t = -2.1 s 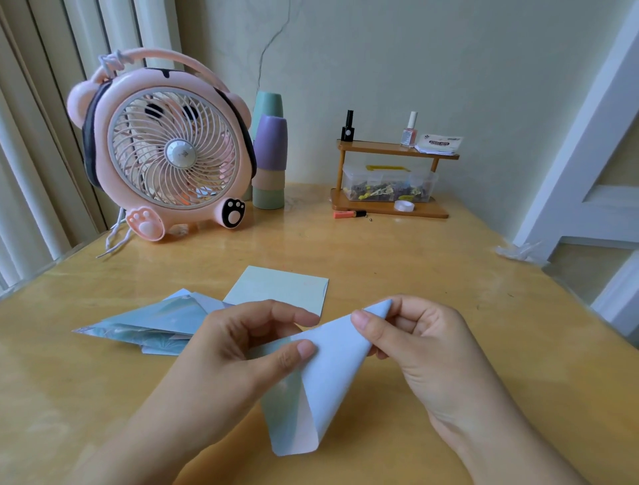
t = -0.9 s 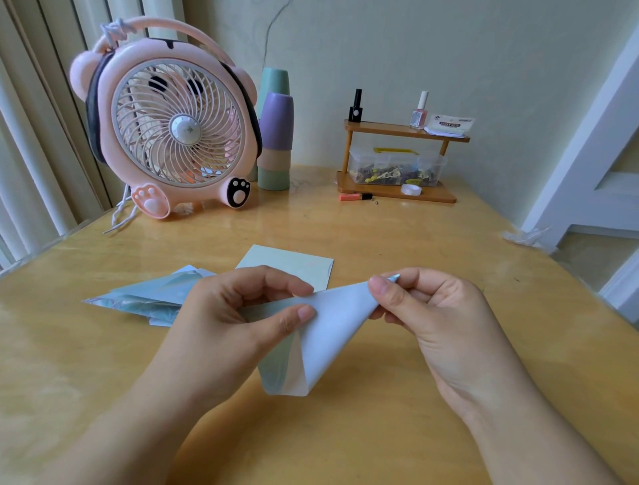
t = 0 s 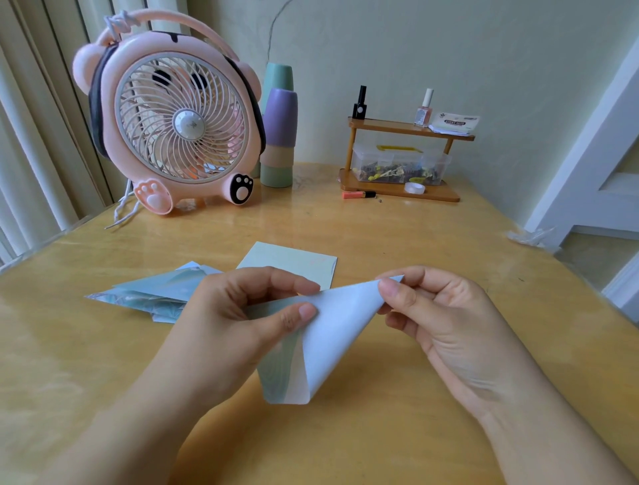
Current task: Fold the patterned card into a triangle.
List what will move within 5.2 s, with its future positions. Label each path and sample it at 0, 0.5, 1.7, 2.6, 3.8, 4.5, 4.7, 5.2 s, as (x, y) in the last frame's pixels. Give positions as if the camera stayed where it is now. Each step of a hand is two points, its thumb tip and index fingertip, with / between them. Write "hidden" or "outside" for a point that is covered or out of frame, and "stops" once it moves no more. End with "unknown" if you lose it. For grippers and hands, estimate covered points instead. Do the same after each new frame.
light blue patterned card: (316, 336) (321, 334) (317, 340) (312, 345) (313, 435) (297, 481) (301, 477) (304, 473)
left hand: (316, 312)/(324, 292) (321, 317)/(322, 278) (328, 310)/(321, 294) (329, 309)/(319, 281) (268, 390)/(265, 387) (231, 478)/(256, 469) (240, 465)/(249, 479) (242, 461)/(256, 474)
right hand: (358, 307)/(371, 291) (391, 282)/(404, 297) (357, 302)/(363, 310) (383, 278)/(383, 300) (286, 372)/(291, 374) (271, 397)/(284, 381) (290, 425)/(292, 434) (298, 421)/(299, 417)

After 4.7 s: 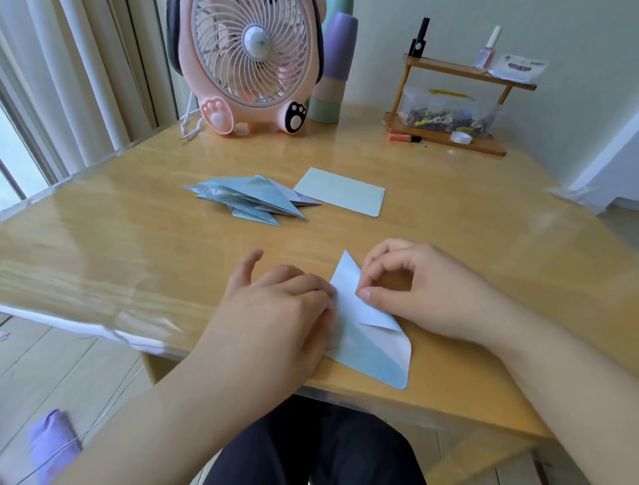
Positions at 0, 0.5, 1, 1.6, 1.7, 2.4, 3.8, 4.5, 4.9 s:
light blue patterned card: (364, 328) (366, 327) (365, 328) (365, 325) (365, 326) (362, 327) (361, 333) (341, 327) (360, 303)
left hand: (322, 310)/(321, 328) (324, 306)/(328, 324) (323, 306)/(327, 323) (325, 306)/(325, 326) (325, 305)/(325, 326) (325, 308)/(324, 323) (358, 358)/(346, 324) (335, 312)/(355, 294) (345, 331)/(340, 331)
right hand: (355, 296)/(358, 299) (358, 297)/(360, 293) (369, 306)/(338, 257) (381, 311)/(369, 290) (374, 309)/(375, 306) (345, 249)/(346, 254) (377, 432)/(356, 322) (396, 323)/(380, 315) (417, 348)/(403, 352)

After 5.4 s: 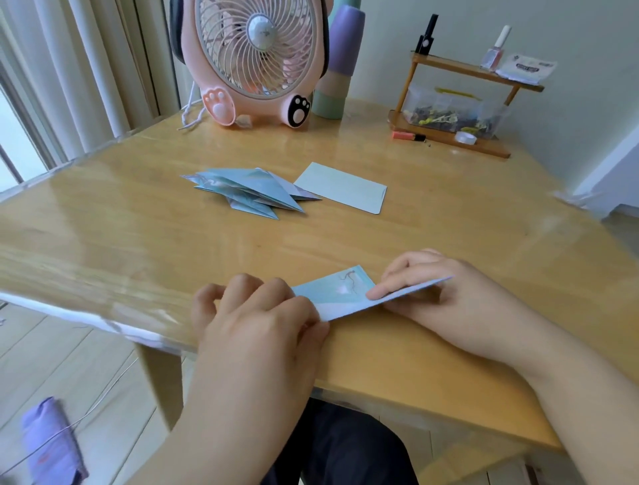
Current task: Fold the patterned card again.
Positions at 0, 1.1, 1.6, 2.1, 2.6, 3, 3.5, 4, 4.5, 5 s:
light blue patterned card: (339, 296) (341, 281) (338, 281) (344, 277) (343, 279) (337, 275) (341, 281) (342, 282) (333, 285) (332, 290)
left hand: (318, 318)/(311, 337) (300, 306)/(312, 309) (309, 329)/(311, 333) (319, 304)/(341, 302) (324, 307)/(338, 295) (321, 306)/(341, 285) (324, 307)/(341, 284) (324, 307)/(337, 280) (319, 306)/(329, 295) (318, 311)/(300, 293)
right hand: (383, 301)/(363, 299) (347, 290)/(374, 294) (343, 286)/(373, 292) (357, 282)/(372, 296) (355, 279)/(372, 284) (323, 301)/(340, 317) (353, 288)/(370, 304) (373, 283)/(384, 297) (339, 255)/(319, 226) (366, 276)/(291, 250)

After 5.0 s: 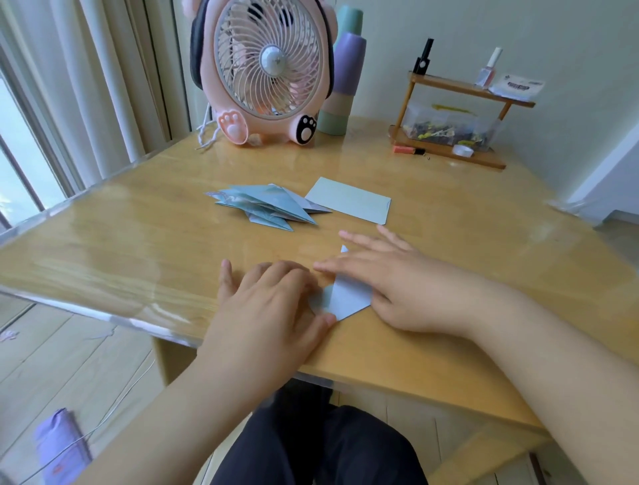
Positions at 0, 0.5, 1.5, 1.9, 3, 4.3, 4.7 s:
light blue patterned card: (346, 295) (365, 280) (385, 282) (386, 284) (378, 200) (379, 211) (376, 209)
left hand: (336, 313)/(317, 299) (321, 311)/(349, 297) (395, 316)/(377, 329) (387, 312)/(369, 321) (385, 204)/(386, 199) (402, 223)/(407, 203) (402, 223)/(404, 201)
right hand: (376, 281)/(308, 259) (380, 268)/(372, 276) (385, 332)/(390, 334) (387, 316)/(393, 327) (405, 205)/(396, 202) (423, 209)/(438, 228) (402, 215)/(415, 241)

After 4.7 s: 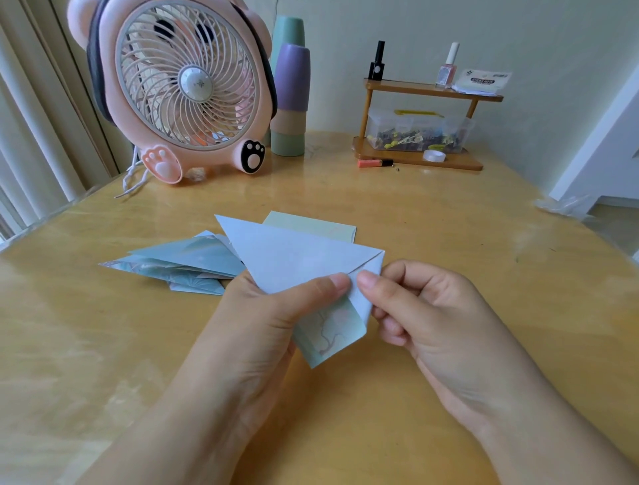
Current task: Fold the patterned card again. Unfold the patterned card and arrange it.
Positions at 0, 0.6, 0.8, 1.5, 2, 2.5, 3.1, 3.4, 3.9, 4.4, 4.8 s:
light blue patterned card: (315, 272) (316, 273) (316, 275) (317, 276) (318, 276) (317, 267) (304, 346) (308, 355) (296, 354) (287, 376) (283, 371)
left hand: (353, 288)/(355, 253) (348, 289)/(355, 252) (351, 297)/(359, 261) (358, 298)/(359, 261) (349, 293)/(359, 258) (343, 298)/(329, 252) (314, 371)/(295, 293) (303, 366)/(296, 273) (313, 382)/(306, 404) (261, 408)/(257, 416) (242, 428)/(282, 385)
right hand: (350, 280)/(373, 316) (356, 281)/(378, 315) (379, 265)/(370, 282) (364, 284)/(376, 312) (363, 287)/(384, 319) (381, 286)/(405, 315) (333, 396)/(343, 392) (358, 446)/(321, 433) (376, 435)/(312, 420) (356, 432)/(315, 423) (319, 404)/(348, 414)

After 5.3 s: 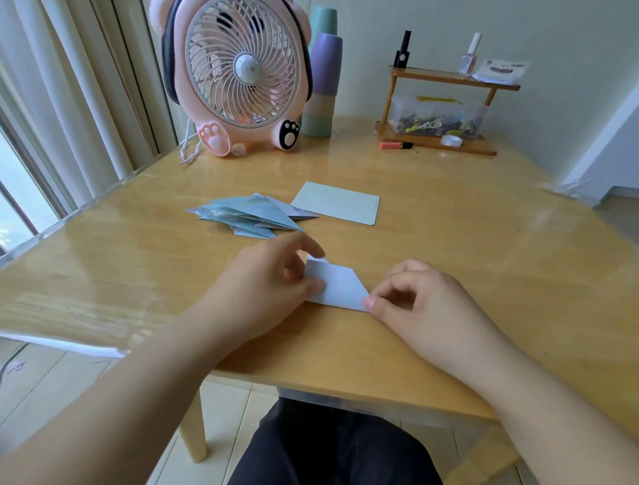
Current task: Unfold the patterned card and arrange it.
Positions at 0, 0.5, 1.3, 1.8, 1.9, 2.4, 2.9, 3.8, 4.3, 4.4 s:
light blue patterned card: (335, 286) (332, 285) (330, 285) (332, 263) (330, 297) (329, 299) (339, 302) (269, 218) (293, 207) (295, 210)
left hand: (323, 276)/(325, 261) (312, 284)/(331, 284) (310, 279)/(314, 249) (288, 270)/(281, 223) (257, 265)/(278, 227) (318, 292)/(325, 307) (305, 299)/(303, 294) (241, 214)/(235, 186) (280, 244)/(296, 236) (282, 244)/(295, 242)
right hand: (362, 295)/(369, 309) (349, 289)/(364, 293) (351, 294)/(366, 300) (365, 277)/(359, 255) (388, 288)/(370, 287) (347, 310)/(341, 320) (406, 291)/(396, 299) (336, 213)/(346, 183) (336, 214)/(346, 202) (341, 216)/(349, 201)

